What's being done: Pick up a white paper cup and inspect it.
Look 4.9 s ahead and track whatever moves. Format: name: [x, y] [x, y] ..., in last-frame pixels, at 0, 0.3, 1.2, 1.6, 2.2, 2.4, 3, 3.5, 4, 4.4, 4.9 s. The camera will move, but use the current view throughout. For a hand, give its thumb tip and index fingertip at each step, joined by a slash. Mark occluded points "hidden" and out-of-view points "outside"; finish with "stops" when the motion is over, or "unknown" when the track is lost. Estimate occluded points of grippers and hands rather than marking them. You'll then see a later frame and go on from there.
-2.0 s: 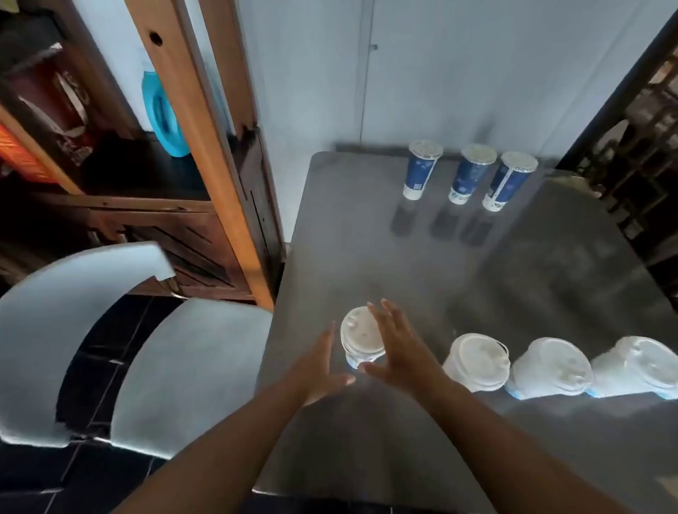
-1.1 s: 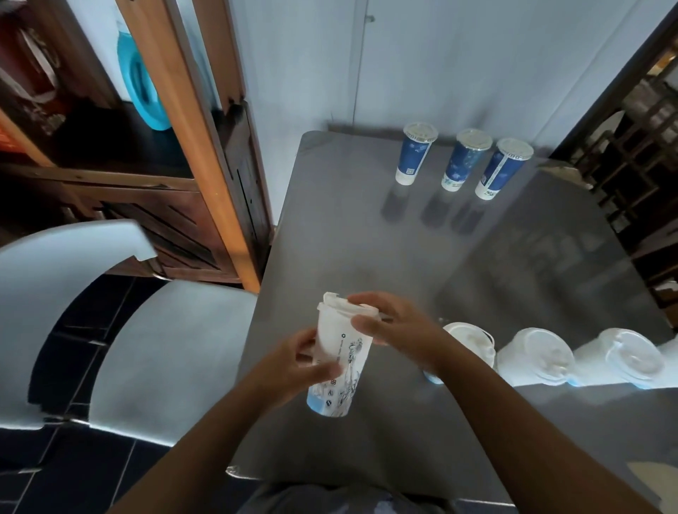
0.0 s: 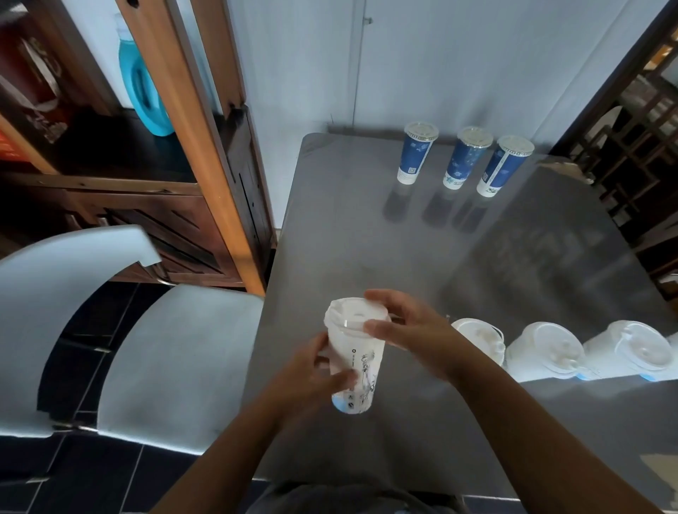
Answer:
white paper cup with lid: [356, 353] [352, 331] [340, 338] [340, 345] [342, 346] [340, 343] [330, 335] [345, 323] [338, 334] [345, 334] [335, 339]
left hand: [358, 372]/[350, 337] [356, 362]/[345, 315] [354, 360]/[337, 326] [355, 350]/[338, 335] [354, 348]/[339, 333] [353, 358]/[336, 327] [337, 362]/[338, 342] [307, 359]/[311, 351] [286, 305]/[309, 312] [287, 307]/[315, 311] [293, 317]/[314, 312]
right hand: [365, 324]/[363, 295] [357, 345]/[363, 297] [312, 308]/[326, 287] [317, 306]/[331, 319] [316, 305]/[330, 321] [310, 303]/[326, 308] [380, 322]/[365, 340] [374, 329]/[388, 316] [368, 331]/[377, 324] [366, 344]/[381, 327] [380, 327]/[371, 345]

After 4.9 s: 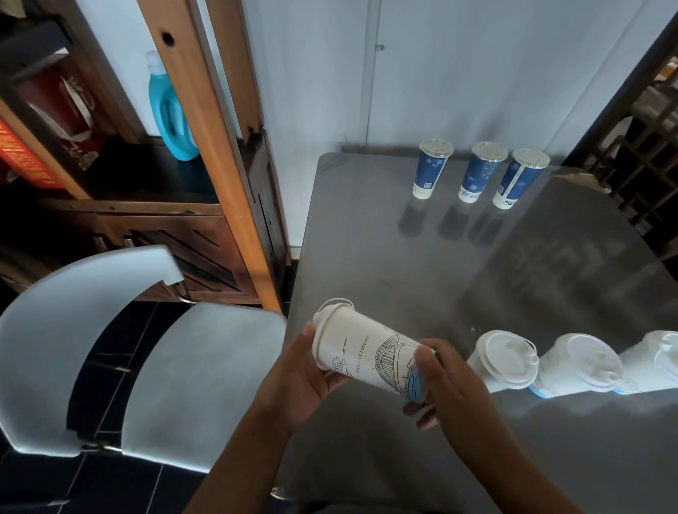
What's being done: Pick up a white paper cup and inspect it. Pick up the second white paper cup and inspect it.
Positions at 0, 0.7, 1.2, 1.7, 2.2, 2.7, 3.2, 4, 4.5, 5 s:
white paper cup with lid: [370, 353] [361, 356] [356, 357] [359, 344] [368, 355] [390, 275] [384, 204] [374, 203] stops
left hand: [327, 331]/[344, 327] [318, 321]/[344, 324] [323, 326]/[351, 325] [346, 325]/[360, 326] [357, 332]/[367, 328] [379, 290]/[378, 263] [377, 222]/[375, 208] [366, 225]/[364, 205] [360, 272]/[355, 261] [468, 385]/[456, 337]
right hand: [416, 339]/[405, 358] [404, 346]/[393, 361] [371, 375]/[375, 370] [361, 386]/[362, 364] [370, 390]/[371, 365] [393, 282]/[392, 267] [388, 223]/[389, 205] [379, 224]/[382, 203] [439, 278]/[439, 267] [506, 367]/[504, 317]

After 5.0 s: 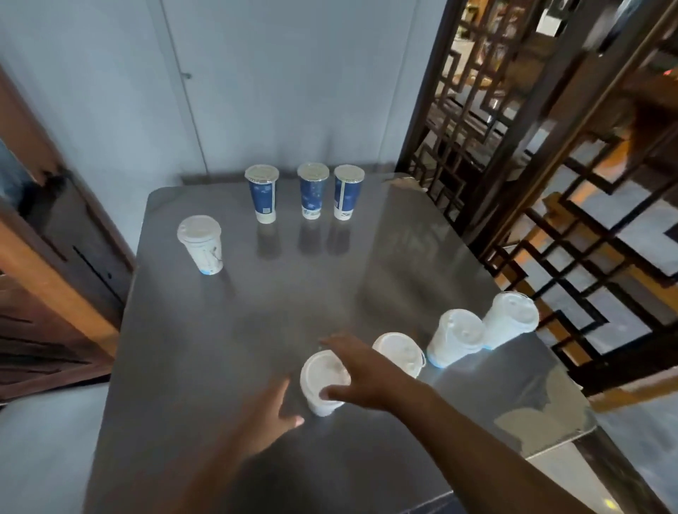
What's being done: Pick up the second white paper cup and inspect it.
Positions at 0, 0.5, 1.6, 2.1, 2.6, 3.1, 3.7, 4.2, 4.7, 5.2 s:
white paper cup with lid: [323, 384] [320, 382] [287, 415] [287, 378] [284, 387] [285, 397] [289, 397] [287, 442] [232, 408] [241, 387]
left hand: [303, 415]/[291, 367] [339, 413]/[319, 387] [293, 426]/[282, 389] [295, 407]/[280, 363] [294, 415]/[278, 372] [295, 409]/[282, 376] [299, 419]/[284, 379] [283, 439]/[277, 402] [222, 416]/[239, 389] [123, 399]/[182, 382]
right hand: [321, 393]/[322, 339] [321, 406]/[309, 345] [269, 371]/[277, 349] [287, 370]/[285, 343] [255, 366]/[264, 343] [232, 375]/[256, 365] [244, 362]/[258, 363] [292, 370]/[279, 354] [299, 359]/[281, 371] [287, 399]/[294, 362]

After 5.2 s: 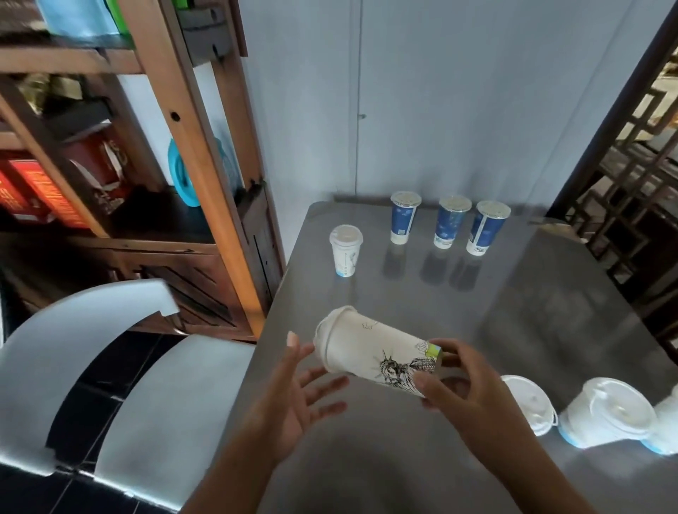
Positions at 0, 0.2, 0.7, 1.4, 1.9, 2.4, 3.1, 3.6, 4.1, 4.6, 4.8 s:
white paper cup with lid: [376, 352] [371, 367] [383, 368] [372, 378] [374, 371] [375, 373] [407, 415] [427, 391] [439, 308] [409, 253] [405, 246]
left hand: [294, 331]/[323, 341] [309, 332]/[333, 348] [324, 339]/[345, 339] [311, 339]/[343, 338] [325, 338]/[353, 340] [336, 327]/[362, 330] [402, 336]/[410, 356] [419, 388]/[413, 368] [434, 308]/[425, 302] [405, 267]/[402, 257] [399, 261]/[396, 250]
right hand: [412, 377]/[422, 350] [406, 397]/[415, 360] [424, 380]/[421, 368] [413, 395]/[405, 391] [393, 423]/[408, 381] [412, 405]/[403, 395] [411, 418]/[410, 402] [440, 397]/[432, 383] [445, 316]/[443, 306] [413, 270]/[418, 253] [406, 264]/[414, 246]

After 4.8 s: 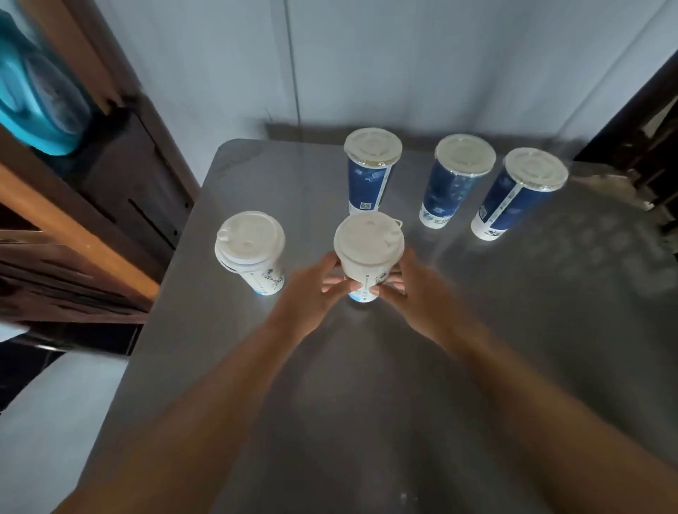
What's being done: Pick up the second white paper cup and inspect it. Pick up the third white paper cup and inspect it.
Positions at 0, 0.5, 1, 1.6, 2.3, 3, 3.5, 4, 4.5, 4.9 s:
left hand: [358, 282]/[352, 255] [355, 282]/[350, 254] [333, 371]/[326, 360] outside outside unknown
right hand: [370, 289]/[385, 249] [370, 290]/[384, 245] [421, 370]/[427, 330] outside outside unknown

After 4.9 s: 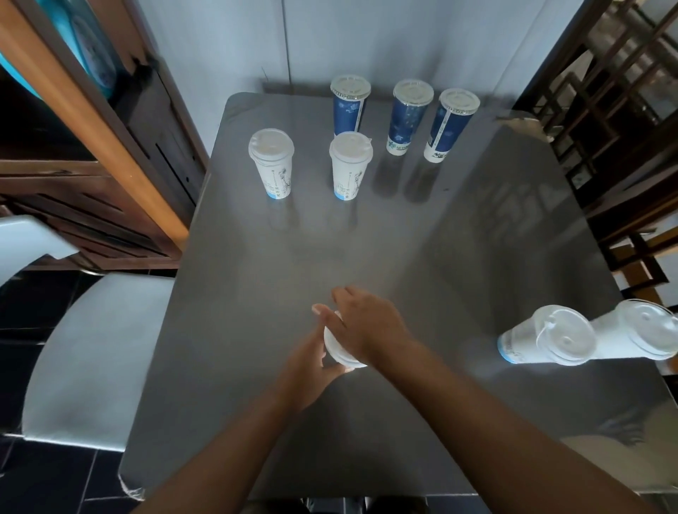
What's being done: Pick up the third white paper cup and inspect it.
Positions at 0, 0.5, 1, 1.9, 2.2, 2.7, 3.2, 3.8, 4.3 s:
white paper cup with lid: [345, 343] [350, 345] [353, 341] [371, 383] [335, 336] [353, 337] [338, 350] [319, 356] [327, 351]
left hand: [354, 363]/[341, 325] [350, 359]/[342, 333] [351, 359]/[344, 327] [378, 413]/[378, 367] [353, 394]/[354, 351] [267, 350]/[282, 343] [268, 328]/[291, 309] [249, 319]/[291, 325] [249, 328]/[287, 306]
right hand: [315, 305]/[336, 305] [328, 305]/[337, 318] [326, 302]/[333, 310] [397, 317]/[366, 315] [406, 347]/[370, 353] [400, 398]/[405, 334] [395, 394]/[386, 347] [361, 441]/[351, 361] [373, 392]/[368, 366]

